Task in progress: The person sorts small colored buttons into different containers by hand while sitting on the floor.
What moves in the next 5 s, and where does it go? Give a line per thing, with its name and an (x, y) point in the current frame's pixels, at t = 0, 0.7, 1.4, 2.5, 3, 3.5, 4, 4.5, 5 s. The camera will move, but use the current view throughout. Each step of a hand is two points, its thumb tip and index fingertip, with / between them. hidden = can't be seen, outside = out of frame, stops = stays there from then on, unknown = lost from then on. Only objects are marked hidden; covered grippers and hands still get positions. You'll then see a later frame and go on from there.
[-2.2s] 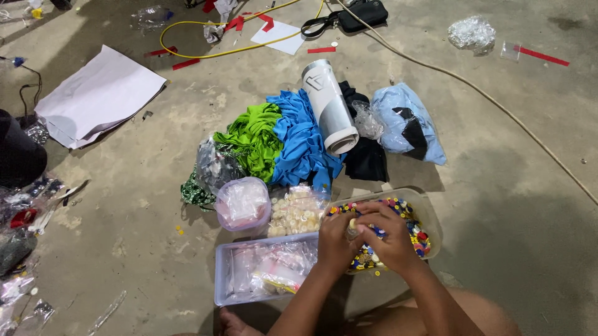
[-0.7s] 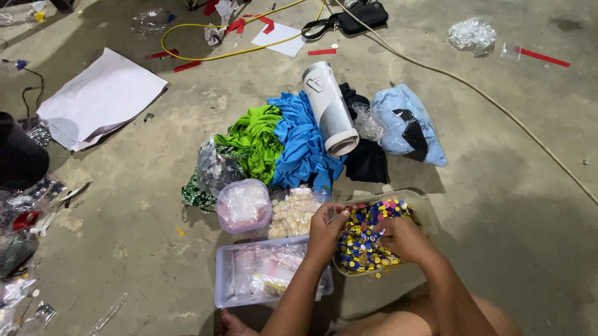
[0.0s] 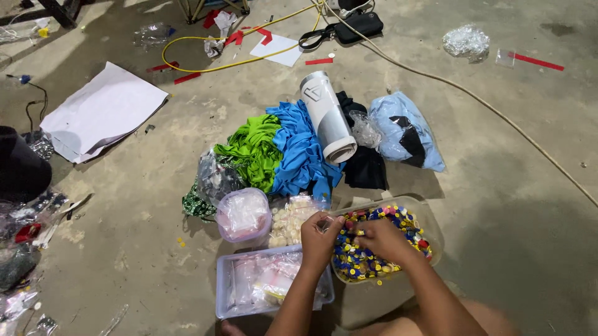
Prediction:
small clear zip bag of cream buttons: (326, 225) (330, 225) (344, 231) (354, 240) (355, 243) (345, 230) (340, 231) (325, 223) (316, 218)
left hand: (343, 218)/(337, 226) (348, 219)/(343, 226) (359, 231)/(351, 233) (361, 245)/(364, 233) (359, 243)/(364, 236) (351, 230)/(347, 234) (353, 228)/(348, 232) (341, 222)/(327, 218) (326, 218)/(318, 215)
right hand: (356, 239)/(356, 232) (352, 233)/(357, 236) (361, 218)/(360, 220) (354, 226)/(349, 231) (354, 226)/(350, 231) (351, 227)/(347, 222) (351, 240)/(340, 239) (360, 238)/(358, 221) (377, 242)/(371, 238)

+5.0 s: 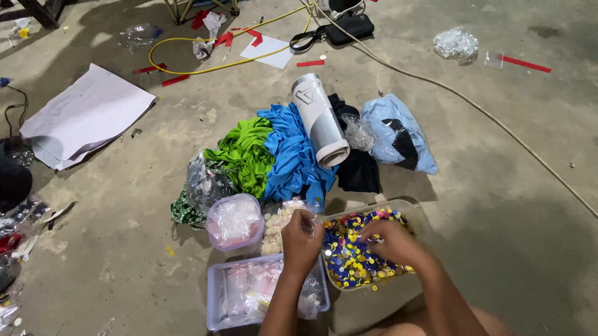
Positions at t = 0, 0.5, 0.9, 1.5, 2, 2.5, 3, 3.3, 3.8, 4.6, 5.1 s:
small clear zip bag of cream buttons: (309, 225) (322, 231) (317, 229) (319, 229) (317, 227) (319, 226) (325, 233) (330, 231) (332, 233) (316, 226) (333, 236)
left hand: (320, 224)/(311, 221) (337, 232)/(326, 228) (330, 226)/(321, 227) (333, 228)/(323, 229) (331, 224)/(323, 227) (334, 226)/(324, 226) (338, 231)/(330, 230) (340, 233)/(331, 231) (340, 235)/(332, 232) (333, 223)/(324, 221) (341, 237)/(333, 231)
right hand: (372, 247)/(365, 243) (367, 242)/(364, 243) (361, 244)/(358, 242) (359, 259)/(355, 256) (352, 261)/(349, 253) (340, 246)/(332, 240) (347, 236)/(349, 233) (348, 236)/(346, 226) (352, 230)/(349, 225) (335, 251)/(340, 248) (349, 233)/(346, 227)

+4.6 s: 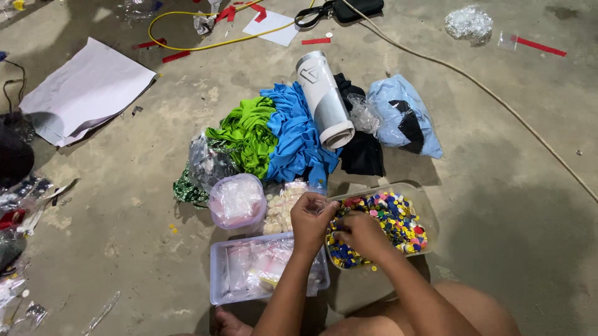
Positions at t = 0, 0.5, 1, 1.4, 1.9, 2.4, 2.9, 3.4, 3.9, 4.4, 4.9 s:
small clear zip bag of cream buttons: (318, 206) (334, 216) (344, 220) (345, 219) (350, 218) (345, 218) (350, 218) (349, 220) (347, 219) (353, 213) (340, 205)
left hand: (335, 203)/(326, 201) (342, 217)/(334, 212) (348, 223)/(343, 217) (349, 226)/(342, 218) (351, 209)/(352, 206) (350, 203)/(350, 204) (351, 209)/(352, 204) (349, 209)/(351, 210) (335, 205)/(337, 205) (353, 212)/(346, 209) (343, 207)/(334, 207)
right hand: (336, 232)/(341, 229) (350, 214)/(348, 209) (359, 208)/(355, 202) (357, 215)/(354, 206) (363, 210)/(354, 200) (339, 228)/(341, 219) (354, 204)/(351, 204) (350, 206)/(348, 210) (352, 199)/(349, 201) (363, 195)/(361, 194) (344, 215)/(348, 206)

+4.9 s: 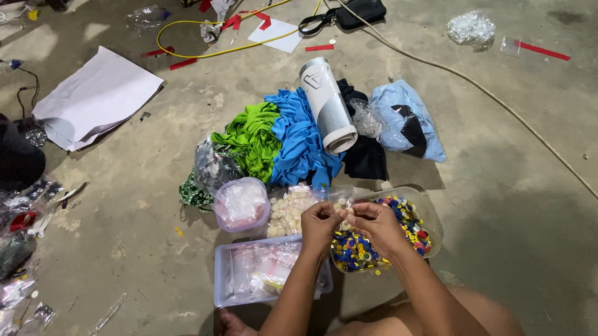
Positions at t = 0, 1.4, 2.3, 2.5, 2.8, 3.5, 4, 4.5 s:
small clear zip bag of cream buttons: (343, 209) (302, 203) hidden hidden hidden hidden hidden hidden
small clear zip bag for blue buttons: hidden hidden hidden (309, 237) (338, 235) (342, 236) (344, 231) (341, 225)
left hand: (346, 211)/(337, 211) (308, 214)/(300, 212) (304, 211)/(304, 208) (308, 211)/(310, 210) (334, 227)/(336, 216) (355, 228)/(337, 218) (343, 239)/(345, 233) (354, 236)/(344, 224)
right hand: (346, 220)/(351, 210) (335, 226)/(333, 221) (305, 253)/(312, 255) (301, 247)/(300, 253) (345, 219)/(344, 214) (352, 224)/(344, 220) (343, 239)/(340, 234) (356, 214)/(351, 218)

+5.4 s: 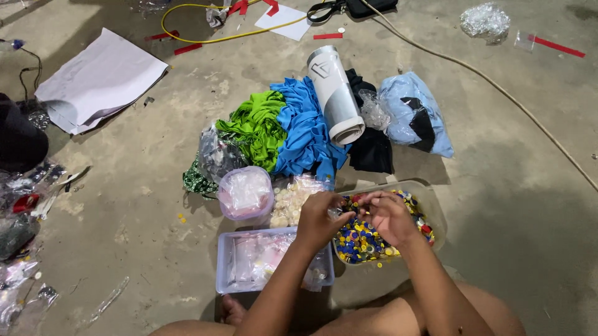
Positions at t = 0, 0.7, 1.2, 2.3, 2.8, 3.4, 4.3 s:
small clear zip bag for blue buttons: (338, 211) (348, 216) (341, 210) (329, 201) (328, 202) (327, 202) (331, 205)
left hand: (353, 214)/(342, 203) (350, 228)/(351, 203) (355, 220)/(345, 204) (342, 204)/(331, 189) (344, 205)/(334, 193) (343, 205)/(334, 193) (345, 208)/(337, 197)
right hand: (372, 200)/(368, 200) (358, 213)/(353, 215) (362, 209)/(357, 214) (350, 217)/(354, 211) (354, 221)/(352, 220) (364, 205)/(361, 208) (353, 212)/(351, 214)

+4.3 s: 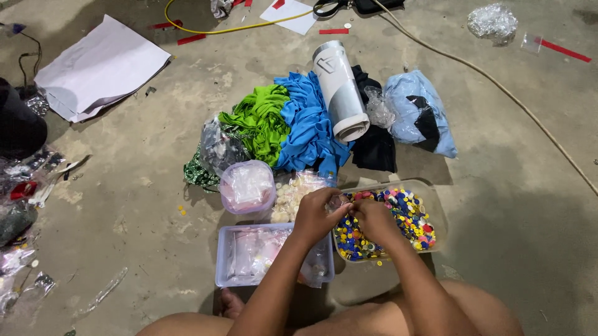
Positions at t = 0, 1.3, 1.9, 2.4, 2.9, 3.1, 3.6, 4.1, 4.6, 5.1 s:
small clear zip bag for blue buttons: (335, 203) (350, 215) (355, 217) (353, 216) (355, 214) (352, 212) (349, 215) (346, 206) (346, 209) (337, 197)
left hand: (349, 206)/(342, 194) (359, 225)/(354, 204) (367, 225)/(355, 207) (365, 220)/(355, 204) (366, 218)/(356, 203) (363, 218)/(353, 201) (363, 216)/(356, 203) (364, 216)/(356, 198) (360, 222)/(357, 198) (351, 205)/(345, 182)
right hand: (355, 210)/(354, 212) (376, 197)/(368, 186) (380, 196)/(363, 186) (358, 212)/(358, 193) (366, 202)/(372, 191) (371, 204)/(375, 188) (355, 206)/(353, 190) (356, 211)/(347, 211) (362, 202)/(356, 198) (352, 227)/(350, 221)

